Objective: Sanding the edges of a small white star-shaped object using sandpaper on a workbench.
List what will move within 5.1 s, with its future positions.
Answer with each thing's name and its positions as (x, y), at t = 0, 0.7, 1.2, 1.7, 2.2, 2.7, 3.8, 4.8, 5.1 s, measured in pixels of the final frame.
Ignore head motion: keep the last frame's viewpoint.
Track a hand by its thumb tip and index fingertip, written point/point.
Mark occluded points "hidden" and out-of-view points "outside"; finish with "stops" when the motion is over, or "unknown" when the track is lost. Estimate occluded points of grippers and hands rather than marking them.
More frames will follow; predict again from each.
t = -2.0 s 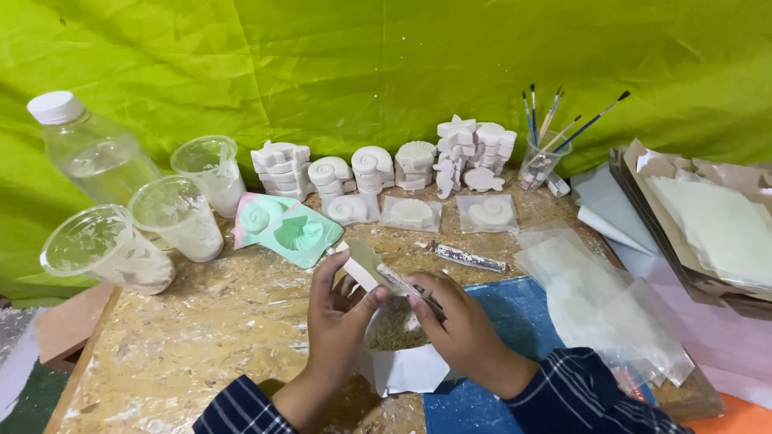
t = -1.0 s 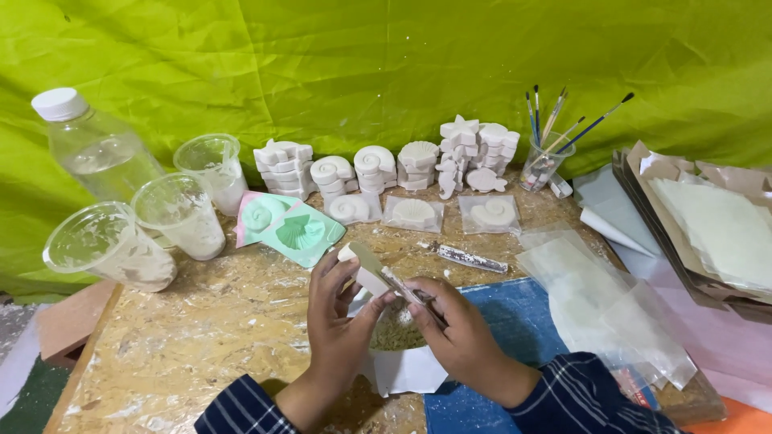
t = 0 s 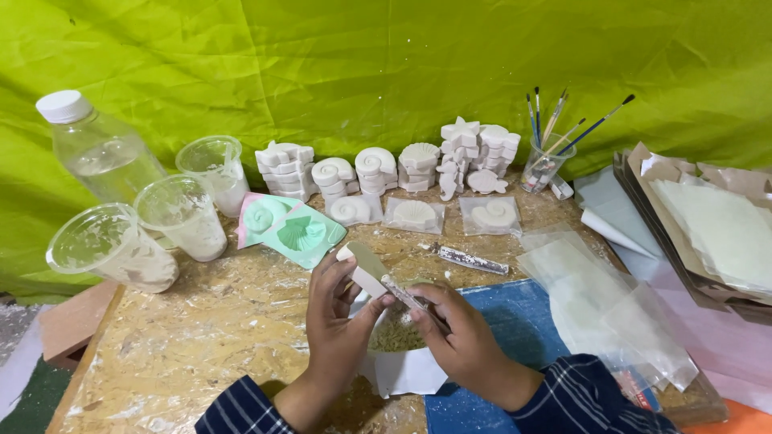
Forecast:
white plaster seashell cast: (364, 270) (373, 272) (370, 266) (383, 276) (382, 275) (374, 267) (378, 271) (376, 272) (374, 277)
plaster-coated metal scraping blade: (408, 298) (410, 291) (408, 293) (413, 277) (416, 276) (410, 292) (416, 280) (423, 272) (416, 280)
left hand: (390, 306)/(356, 265) (385, 306)/(356, 257) (377, 293)/(351, 245) (372, 291)/(370, 250) (394, 305)/(368, 244) (378, 297)/(362, 240) (368, 296)/(371, 255) (355, 278)/(379, 279) (346, 266)/(383, 265)
right hand: (414, 315)/(407, 291) (419, 306)/(411, 282) (417, 308)/(407, 283) (421, 292)/(414, 267) (424, 290)/(417, 264) (419, 309)/(413, 282) (423, 297)/(418, 272) (430, 285)/(422, 262) (424, 294)/(416, 270)

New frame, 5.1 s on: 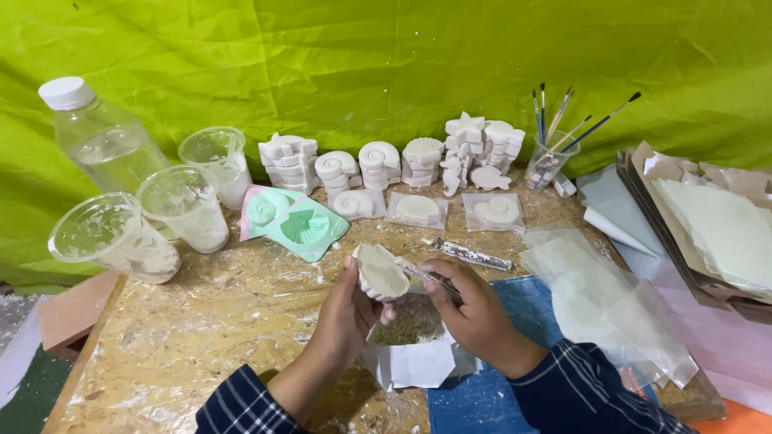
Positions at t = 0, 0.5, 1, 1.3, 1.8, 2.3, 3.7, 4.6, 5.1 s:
white plaster seashell cast: (380, 271) (369, 277) (370, 278) (365, 276) (366, 276) (366, 274) (373, 275) stops
plaster-coated metal scraping blade: (422, 275) (406, 294) (408, 290) (405, 290) (406, 289) (404, 297) (411, 283) (414, 283) (414, 293)
left hand: (353, 260)/(389, 260) (335, 256)/(383, 286) (337, 261)/(382, 283) (335, 264)/(373, 272) (328, 266)/(378, 282) (335, 269)/(383, 282) (364, 282)/(363, 264) (382, 296)/(361, 259) (387, 300)/(360, 258)
right hand: (430, 289)/(422, 266) (417, 305)/(407, 288) (417, 301)/(407, 281) (415, 305)/(406, 282) (416, 305)/(408, 281) (413, 313)/(405, 287) (421, 300)/(414, 277) (421, 301)/(413, 279) (423, 311)/(415, 286)

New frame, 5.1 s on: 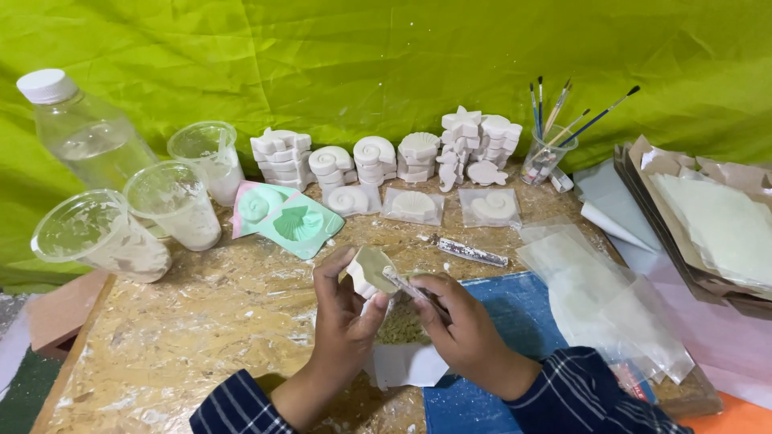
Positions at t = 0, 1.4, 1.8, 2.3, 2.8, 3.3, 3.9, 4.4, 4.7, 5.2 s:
white plaster seashell cast: (373, 272) (374, 267) (378, 269) (374, 267) (379, 272) (376, 269) (382, 270) (394, 277) stops
plaster-coated metal scraping blade: (410, 289) (410, 290) (413, 280) (410, 299) (412, 284) (412, 295) (420, 294) (418, 264) (420, 264) (415, 283)
left hand: (382, 297)/(354, 254) (389, 303)/(354, 257) (394, 306)/(357, 261) (395, 309)/(355, 264) (395, 308)/(361, 271) (395, 308)/(362, 272) (400, 310)/(367, 257) (388, 299)/(386, 252) (399, 308)/(388, 259) (401, 309)/(389, 259)
right hand: (419, 307)/(411, 282) (420, 310)/(413, 282) (421, 297)/(416, 273) (419, 315)/(413, 288) (421, 302)/(414, 279) (422, 312)/(415, 286) (429, 312)/(425, 285) (430, 282)/(425, 256) (436, 279)/(426, 254) (428, 299)/(418, 272)

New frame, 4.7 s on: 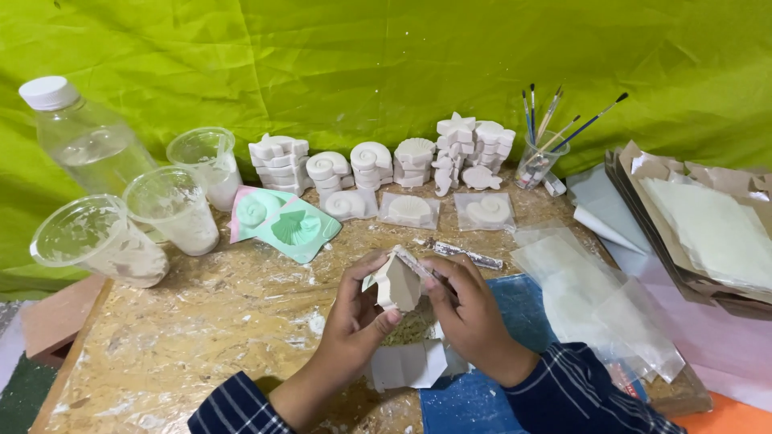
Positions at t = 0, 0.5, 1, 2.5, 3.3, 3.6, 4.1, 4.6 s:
white plaster seashell cast: (396, 281) (395, 279) (398, 281) (357, 291) (358, 291) (364, 296) (368, 304) (368, 306)
plaster-coated metal scraping blade: (417, 268) (412, 286) (415, 268) (384, 294) (384, 289) (387, 289) (387, 292) (385, 295)
left hand: (396, 311)/(386, 263) (399, 313)/(387, 264) (401, 313)/(389, 264) (333, 264)/(366, 293) (330, 271)/(366, 296) (338, 272)/(372, 302) (350, 263)/(375, 302) (354, 266)/(381, 306)
right hand: (433, 283)/(423, 258) (425, 303)/(416, 276) (432, 286)/(422, 261) (412, 296)/(393, 286) (407, 294)/(389, 285) (411, 293)/(394, 285) (419, 297)/(398, 288) (416, 298)/(396, 290)

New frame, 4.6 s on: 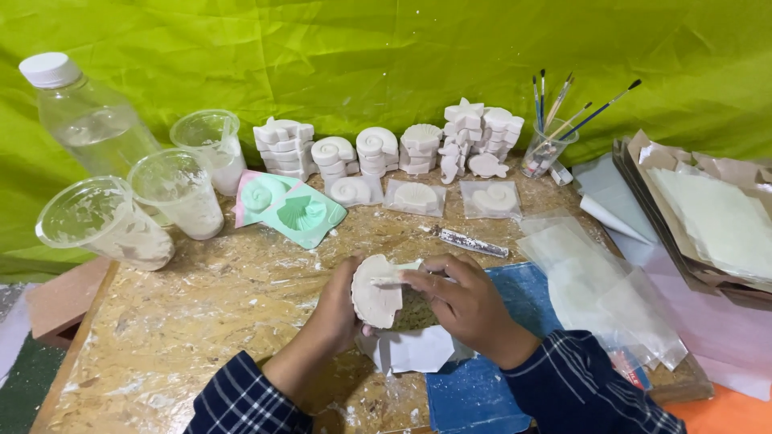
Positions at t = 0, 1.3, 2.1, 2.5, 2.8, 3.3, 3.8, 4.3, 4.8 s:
white plaster seashell cast: (376, 291) (383, 304) (380, 296) (382, 298) (383, 298) (381, 297) (381, 302) stops
plaster-coated metal scraping blade: (394, 280) (413, 262) (390, 288) (401, 271) (394, 280) (380, 313) (382, 318) (387, 301) (386, 304)
left hand: (363, 251)/(389, 291) (370, 264)/(395, 317) (363, 257)/(392, 309) (366, 257)/(389, 314) (368, 256)/(392, 305) (370, 256)/(401, 308) (370, 260)/(397, 307) (374, 263)/(388, 319) (369, 260)/(385, 264)
right hand: (425, 284)/(405, 276) (438, 274)/(423, 255) (419, 305)/(400, 279) (431, 292)/(410, 265) (429, 293)/(406, 270) (420, 312)/(394, 299) (418, 315)/(393, 308) (421, 303)/(399, 290) (418, 305)/(399, 292)

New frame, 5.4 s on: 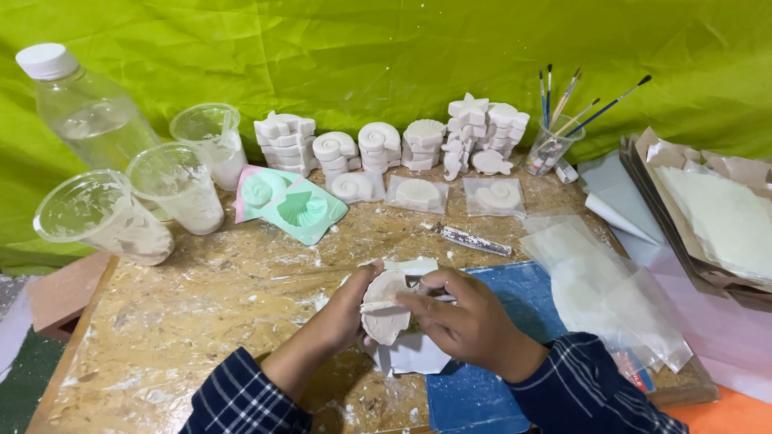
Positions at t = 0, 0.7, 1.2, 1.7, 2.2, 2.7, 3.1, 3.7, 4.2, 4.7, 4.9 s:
white plaster seashell cast: (385, 306) (379, 296) (374, 289) (369, 285) (375, 291) (373, 294) (378, 297) (380, 304) (381, 304) (380, 301) (379, 298)
plaster-coated metal scraping blade: (386, 305) (384, 320) (385, 319) (385, 308) (399, 279) (395, 296) (399, 287) (401, 284) (384, 315) (399, 291) (396, 293)
left hand: (379, 259)/(398, 313) (373, 257)/(397, 298) (364, 256)/(394, 283) (357, 251)/(387, 284) (363, 253)/(387, 285) (362, 255)/(385, 291) (365, 257)/(383, 292) (371, 262)/(387, 316) (373, 261)/(393, 300) (368, 262)/(386, 297) (363, 255)/(389, 299)
right hand: (414, 312)/(396, 297) (412, 318)/(393, 309) (417, 314)/(397, 306) (421, 311)/(397, 296) (427, 290)/(411, 272) (420, 305)/(414, 290) (420, 303)/(415, 288) (425, 293)/(422, 280) (414, 321)/(403, 307) (420, 302)/(421, 295) (419, 302)/(416, 291)

